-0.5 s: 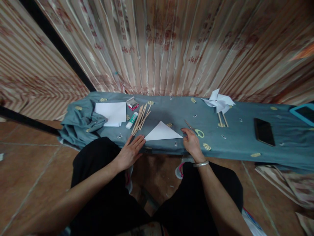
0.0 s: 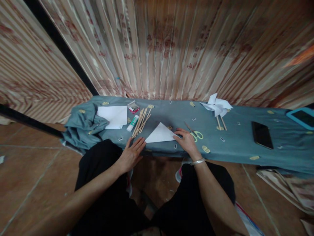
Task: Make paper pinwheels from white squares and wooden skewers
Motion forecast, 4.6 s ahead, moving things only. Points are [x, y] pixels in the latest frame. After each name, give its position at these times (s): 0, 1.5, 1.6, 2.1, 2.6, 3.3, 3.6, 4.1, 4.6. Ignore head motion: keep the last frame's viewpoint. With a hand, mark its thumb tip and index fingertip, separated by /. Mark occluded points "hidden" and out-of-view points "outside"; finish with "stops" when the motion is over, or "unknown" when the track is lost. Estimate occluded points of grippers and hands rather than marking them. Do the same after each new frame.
creased white paper square: [161, 134] [163, 117] [163, 117] [163, 122] [161, 106] [151, 97] [149, 96] [155, 100] [157, 101]
green-handled scissors: [194, 134] [194, 134] [194, 134] [194, 134] [191, 130] [176, 125] [165, 129] stops
left hand: [140, 154]/[147, 144] [151, 114]/[156, 115] [153, 117]/[155, 115] [156, 116]/[156, 116] [151, 102]/[151, 103] [139, 94]/[140, 95] [137, 96]/[138, 95] [143, 97]/[144, 97] [145, 98]/[145, 97]
right hand: [174, 135]/[173, 134] [171, 125]/[171, 127] [171, 125]/[170, 125] [187, 119]/[184, 117] [193, 134]/[193, 130] [178, 127]/[176, 126] [167, 129]/[159, 127] [164, 131]/[157, 129] [163, 132]/[157, 129]

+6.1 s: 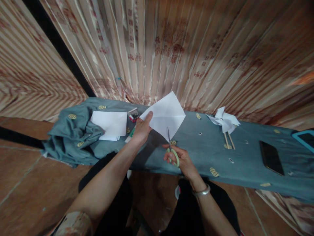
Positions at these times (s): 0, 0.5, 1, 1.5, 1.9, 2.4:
creased white paper square: [166, 116] [166, 117] [168, 119] stops
left hand: [153, 112]/[155, 113] [154, 112]/[155, 114] [156, 114]/[157, 115] stops
right hand: [167, 153]/[163, 147] [167, 153]/[163, 149] [168, 152]/[165, 150] [168, 151]/[169, 154] [168, 151]/[169, 154] [169, 151]/[165, 151]

